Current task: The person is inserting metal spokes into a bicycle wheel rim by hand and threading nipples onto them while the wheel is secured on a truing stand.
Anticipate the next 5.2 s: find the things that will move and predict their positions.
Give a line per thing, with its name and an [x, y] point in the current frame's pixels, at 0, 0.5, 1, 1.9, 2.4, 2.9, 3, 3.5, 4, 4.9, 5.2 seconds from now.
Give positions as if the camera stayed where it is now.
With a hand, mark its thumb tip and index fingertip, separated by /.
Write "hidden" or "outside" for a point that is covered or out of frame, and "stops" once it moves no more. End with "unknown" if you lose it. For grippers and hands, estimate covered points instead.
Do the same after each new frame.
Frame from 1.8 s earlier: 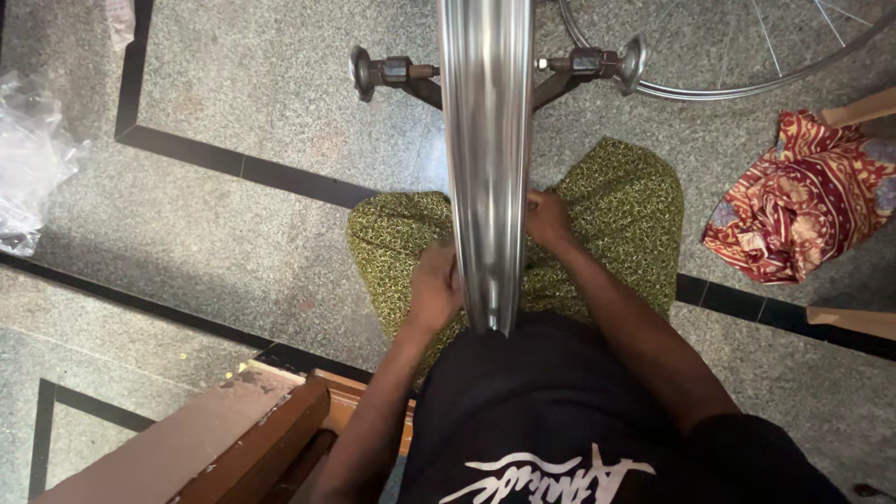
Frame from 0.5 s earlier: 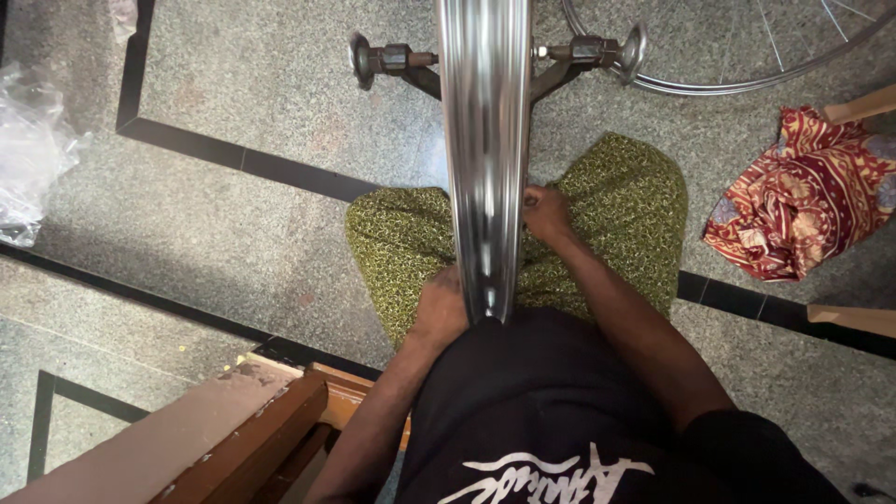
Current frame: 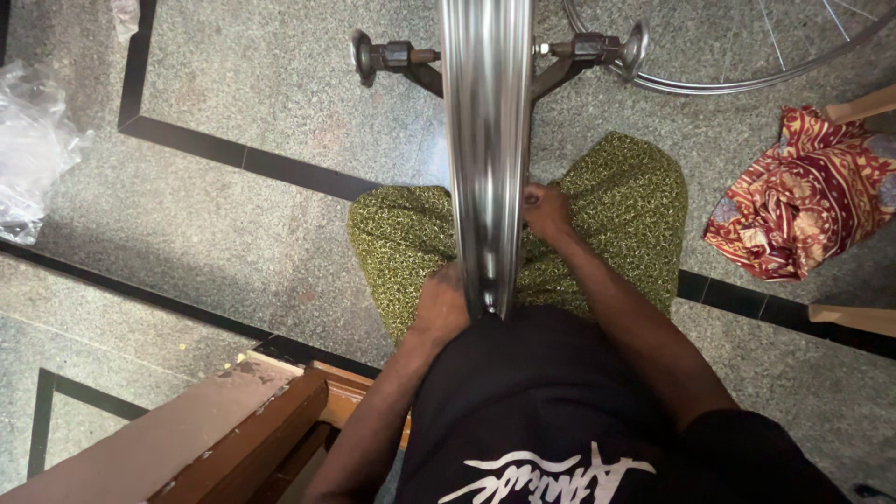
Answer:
chrome spoked bicycle wheel: [487, 112] [493, 115] [487, 111] [485, 112] [453, 108] [482, 115] [478, 116] [473, 111] [492, 113] [502, 106] [493, 106]
small ring-shaped metal spoke wrench: [531, 199] [534, 200] [532, 201] [529, 197] [499, 214] hidden hidden hidden hidden hidden hidden
left hand: [482, 287]/[480, 276] [483, 323]/[480, 307] [496, 315]/[474, 306] [466, 303]/[483, 282] [473, 233]/[486, 229] [504, 243]/[508, 230] [507, 247]/[509, 234] [486, 267]/[501, 248] [491, 239]/[493, 250] [489, 254]/[483, 265] [470, 207]/[460, 209]
right hand: [517, 206]/[516, 200] [520, 205]/[517, 198] [523, 203]/[518, 197] [526, 199]/[522, 186] [501, 213]/[498, 201] [502, 235]/[493, 230] [509, 232]/[500, 231] [502, 231]/[494, 231] [508, 258]/[498, 243] [509, 264]/[504, 241] [509, 224]/[501, 222]

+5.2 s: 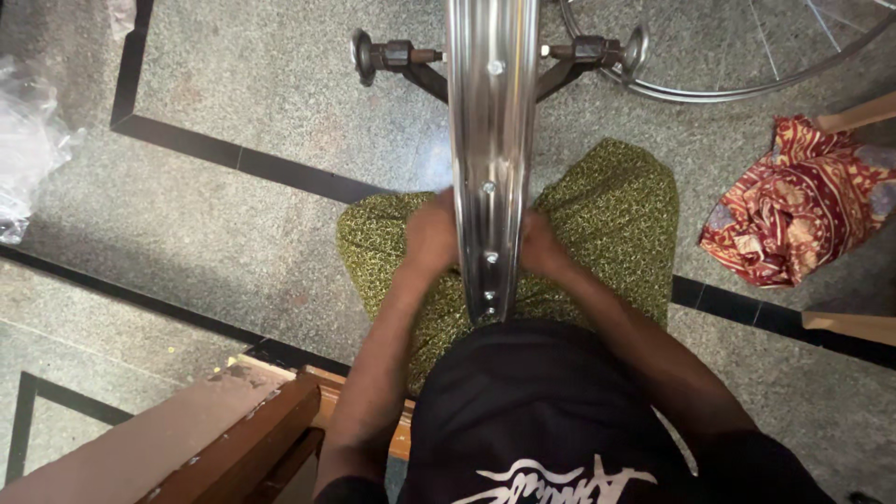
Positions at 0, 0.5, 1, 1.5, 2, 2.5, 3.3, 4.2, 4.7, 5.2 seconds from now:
chrome spoked bicycle wheel: [493, 112] [498, 115] [509, 114] [514, 114] [496, 115] [491, 113] [486, 115] [496, 114] [486, 107] [469, 107]
left hand: [469, 212]/[458, 214] [384, 65]/[391, 34] unknown
right hand: [506, 230]/[498, 227] [523, 209]/[516, 210] [523, 211]/[516, 210] [530, 200]/[521, 210] [518, 210]/[515, 214] [515, 211]/[512, 210] [510, 213]/[509, 206] [514, 209]/[510, 204] [523, 209]/[519, 197] [486, 231]/[487, 216]

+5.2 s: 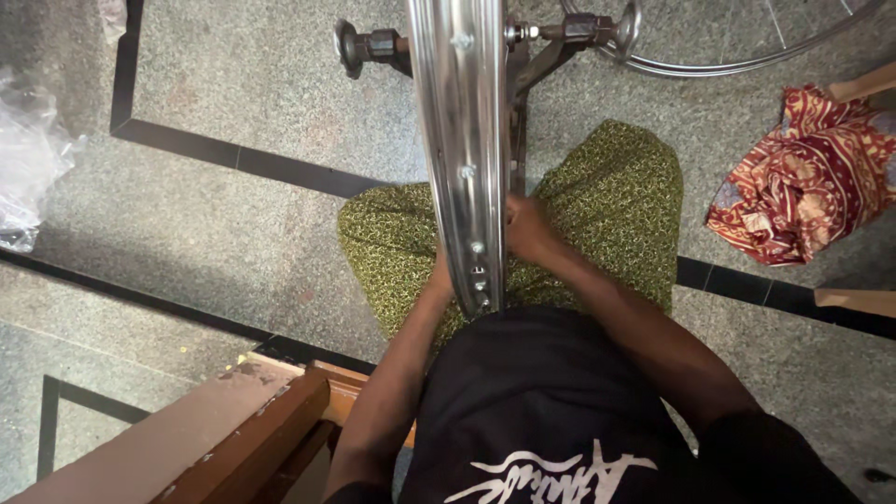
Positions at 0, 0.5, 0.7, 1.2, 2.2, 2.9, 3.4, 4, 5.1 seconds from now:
small ring-shaped metal spoke wrench: hidden hidden hidden hidden [549, 197] [536, 211] stops
left hand: [487, 227]/[495, 215] [485, 221]/[491, 227] [488, 260]/[495, 244] [486, 253]/[488, 256] [410, 226]/[451, 179] [458, 205]/[467, 212] [460, 196]/[474, 203] [464, 196]/[475, 198] [448, 182]/[466, 192]
right hand: [489, 225]/[489, 210] [504, 206]/[499, 204] [494, 212]/[487, 208] [503, 264]/[497, 245] [547, 206]/[543, 176] [543, 209]/[536, 199] stops

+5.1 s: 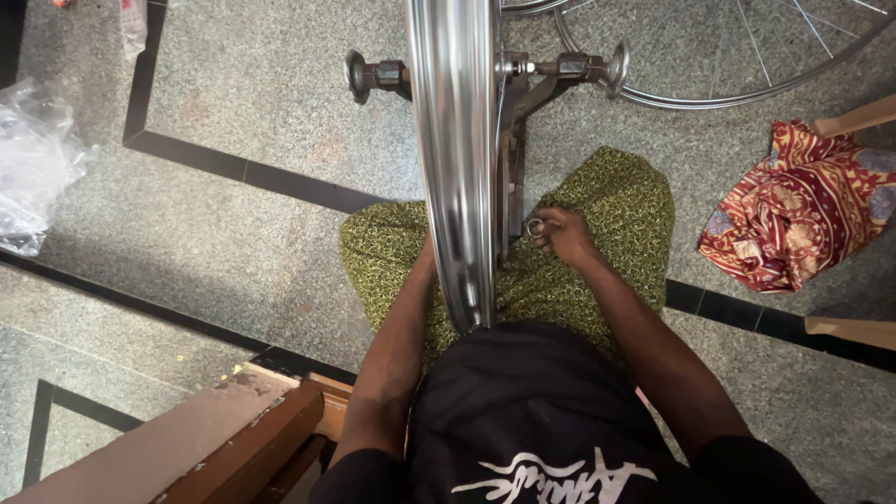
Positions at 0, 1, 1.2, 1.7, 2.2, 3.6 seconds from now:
chrome spoked bicycle wheel: [455, 123] [458, 111] [448, 112] [459, 115] [465, 121] [463, 97]
small ring-shaped metal spoke wrench: [535, 227] [540, 225] [535, 225] [578, 191] hidden [632, 56]
left hand: [452, 200]/[469, 210] outside [456, 161]/[455, 148] [425, 306]/[430, 258] [542, 312]/[440, 254] [404, 63]/[400, 88]
right hand: [542, 226]/[536, 214] [546, 228]/[538, 216] [544, 225]/[535, 214] [581, 193]/[577, 178] [657, 65]/[654, 47] [603, 79]/[594, 68]

